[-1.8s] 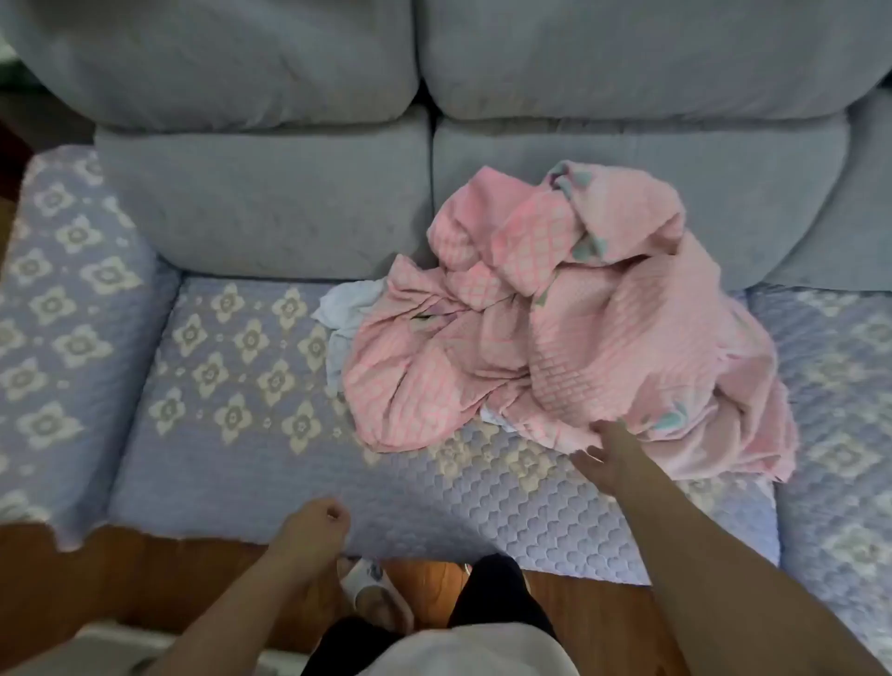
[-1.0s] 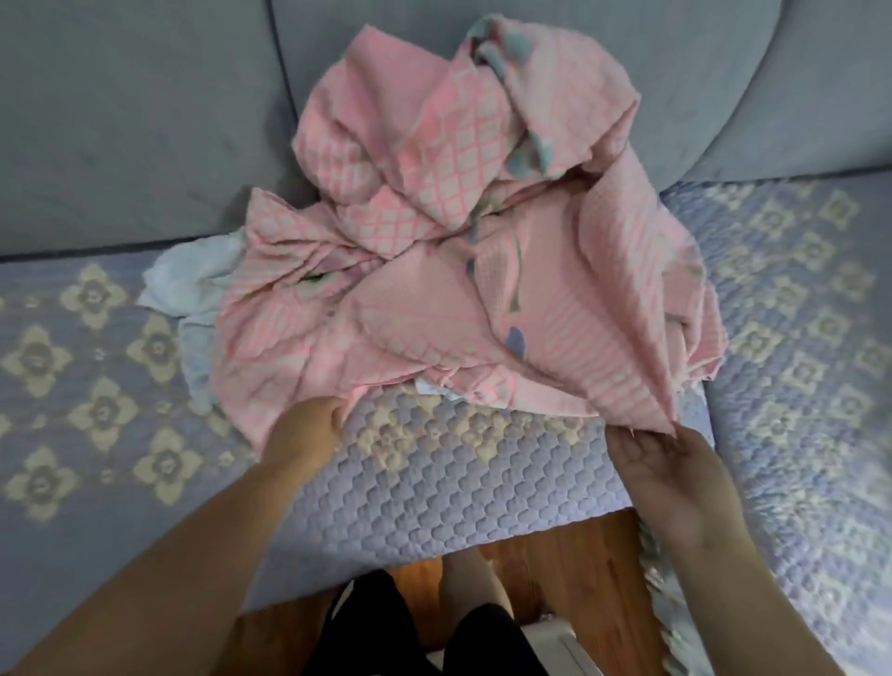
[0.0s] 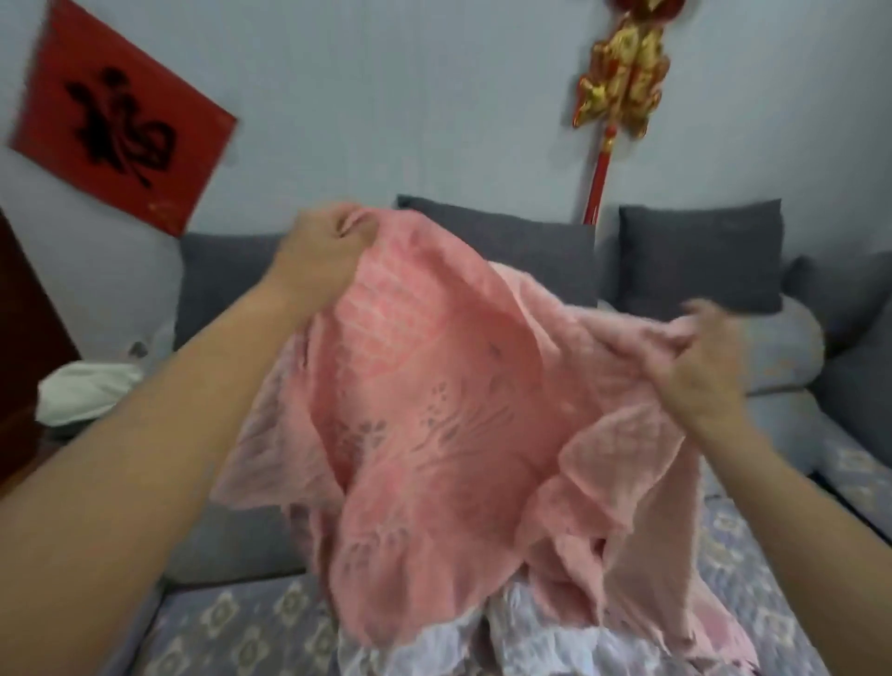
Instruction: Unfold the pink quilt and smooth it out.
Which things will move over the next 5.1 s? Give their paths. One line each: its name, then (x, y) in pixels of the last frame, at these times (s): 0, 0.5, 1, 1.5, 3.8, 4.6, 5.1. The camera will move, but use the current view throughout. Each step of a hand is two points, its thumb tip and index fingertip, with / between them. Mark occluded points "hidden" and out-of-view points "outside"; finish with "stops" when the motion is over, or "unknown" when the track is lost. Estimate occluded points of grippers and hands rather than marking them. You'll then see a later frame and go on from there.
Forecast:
pink patterned quilt: (474, 446) (538, 651) (596, 645) (587, 602) (146, 563) (158, 657) outside
left hand: (370, 221)/(368, 249) outside (525, 662)/outside (325, 550)/(323, 561) outside outside outside

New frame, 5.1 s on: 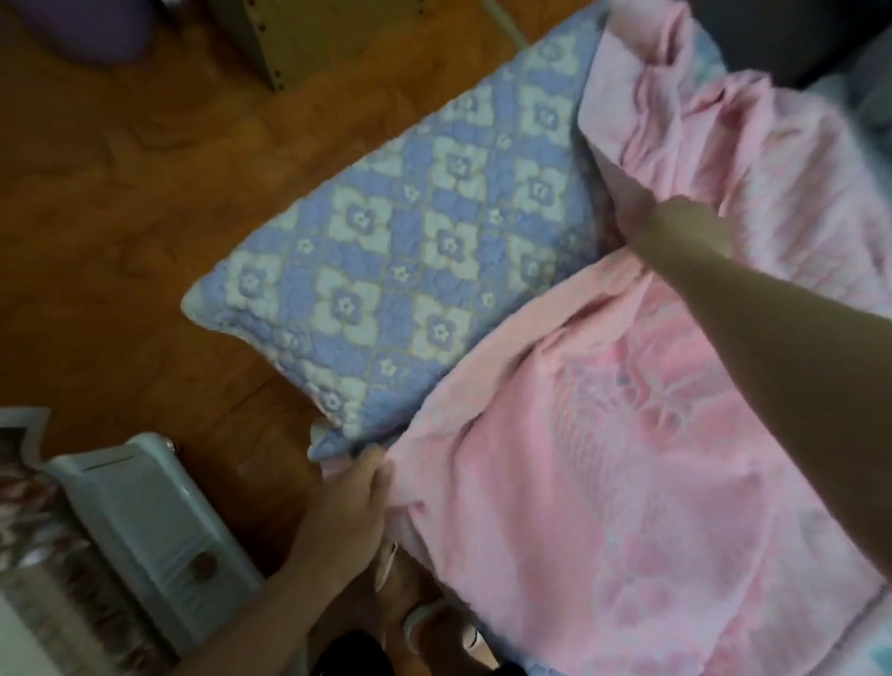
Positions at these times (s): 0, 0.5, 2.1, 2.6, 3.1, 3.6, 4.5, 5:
pink patterned quilt: (655, 418) (607, 370) (686, 428) (567, 434) (560, 420) (590, 454) (600, 466) (802, 625)
left hand: (392, 462)/(387, 481) (338, 308)/(292, 293) (314, 81)/(321, 122) unknown
right hand: (645, 217)/(659, 215) (577, 125)/(622, 75) outside outside outside outside outside unknown

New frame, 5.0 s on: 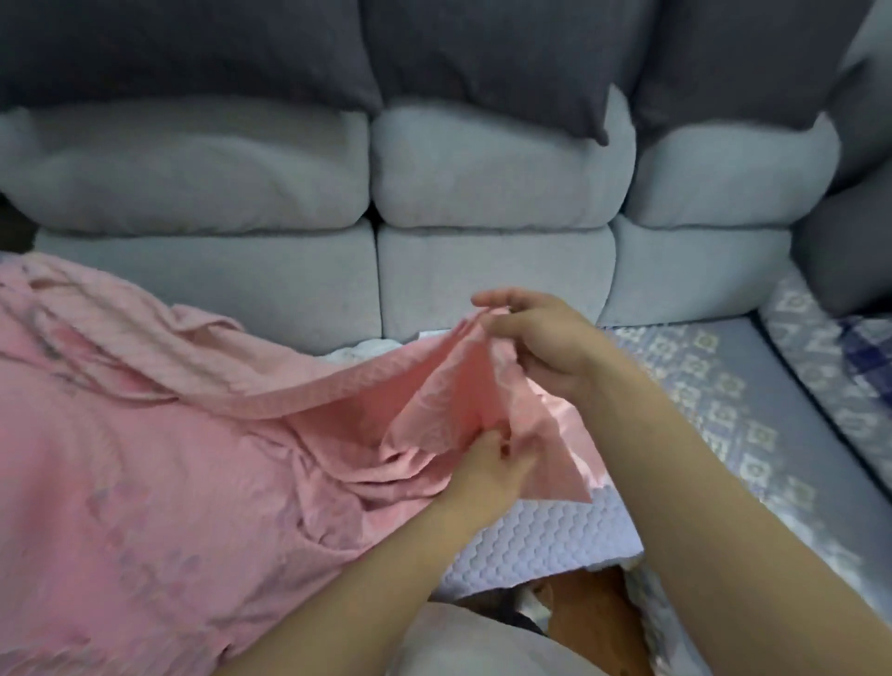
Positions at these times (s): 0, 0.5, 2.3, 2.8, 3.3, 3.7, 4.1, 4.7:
pink patterned quilt: (244, 446) (303, 451) (531, 405) (538, 404) (549, 410) (641, 390) (641, 420) (572, 429)
left hand: (538, 440)/(527, 448) (635, 318)/(631, 310) (640, 503)/(649, 510) (671, 498)/(637, 486) (714, 406)/(703, 402) (878, 386)/(871, 393) outside/(885, 467) (627, 474)/(605, 467)
right hand: (483, 331)/(470, 306) (584, 457)/(582, 424) (655, 406)/(656, 404) (671, 431)/(667, 421) (741, 325)/(742, 340) (767, 206)/(772, 217) (790, 456)/(793, 459) (781, 505)/(782, 506)

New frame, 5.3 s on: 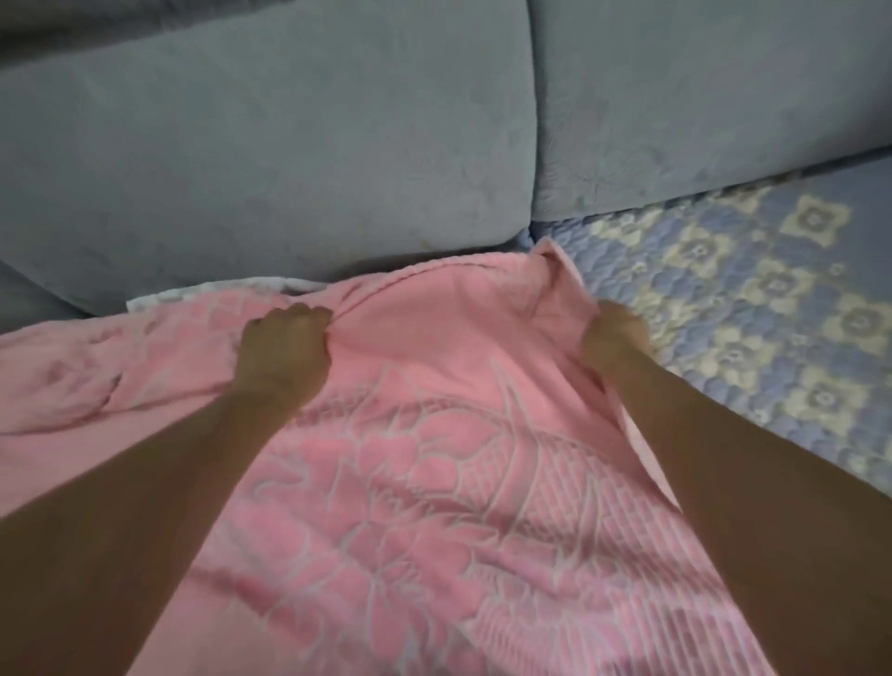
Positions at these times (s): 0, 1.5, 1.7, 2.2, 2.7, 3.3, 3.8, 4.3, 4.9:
pink patterned quilt: (390, 460) outside outside (212, 74) (364, 341) (369, 478) (325, 634) outside outside
left hand: (309, 332)/(321, 313) (210, 622)/(264, 533) outside unknown
right hand: (597, 319)/(601, 303) outside outside unknown

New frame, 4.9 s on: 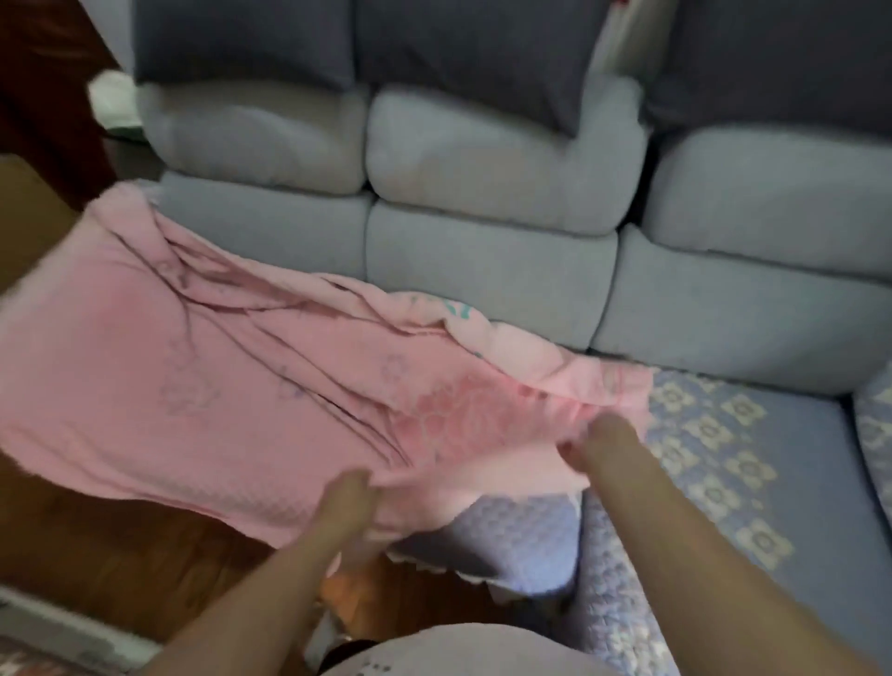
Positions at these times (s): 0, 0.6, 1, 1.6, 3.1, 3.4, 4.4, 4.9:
pink patterned quilt: (279, 383) (176, 341) (176, 350) (155, 335) (211, 332) (207, 328) (157, 288) (160, 284)
left hand: (383, 477)/(374, 470) (68, 422)/(82, 414) (18, 443)/(43, 440) outside outside outside outside outside
right hand: (564, 392)/(570, 401) (280, 344)/(284, 334) (173, 315)/(157, 315) (20, 333)/(11, 334) unknown

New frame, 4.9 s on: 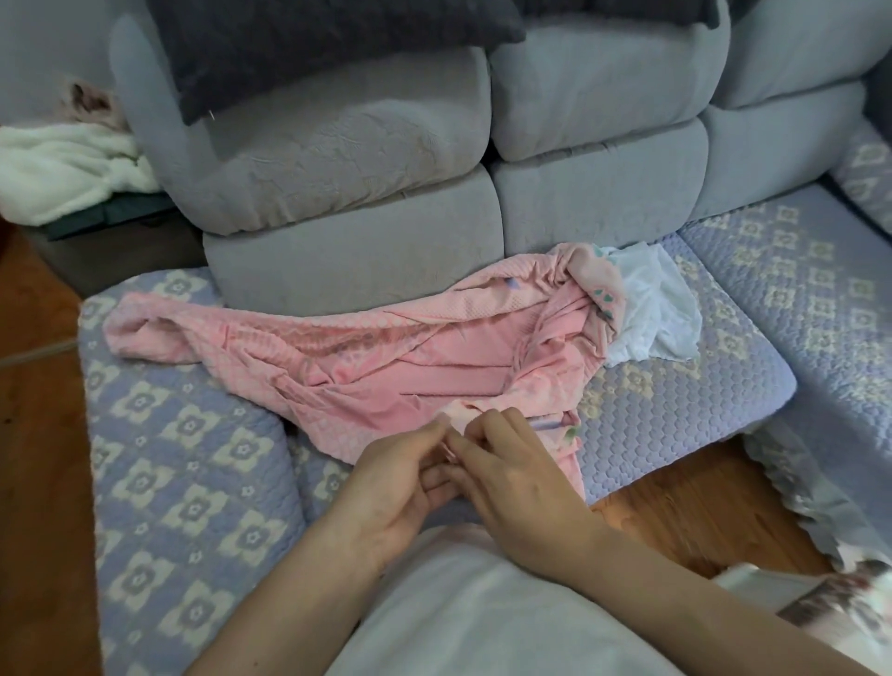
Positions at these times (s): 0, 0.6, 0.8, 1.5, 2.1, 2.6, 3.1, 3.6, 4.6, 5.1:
pink patterned quilt: (418, 362) (461, 355) (478, 374) (505, 345) (484, 323) (490, 317) (451, 367) (486, 412) (509, 342) (441, 328)
left hand: (450, 426)/(471, 435) (456, 353)/(471, 362) (478, 264)/(489, 227) (594, 39)/(655, 30) outside (382, 30)/(408, 7) (277, 102)/(306, 114) (564, 354)/(528, 364) outside/(746, 13) outside/(414, 1)
right hand: (454, 464)/(441, 437) (509, 436)/(503, 396) (536, 389)/(534, 388) (597, 391)/(588, 407) (750, 308)/(724, 305) (764, 284)/(738, 284) (638, 345)/(627, 369) (563, 332)/(574, 340) (597, 409)/(590, 410) (673, 454)/(668, 454)

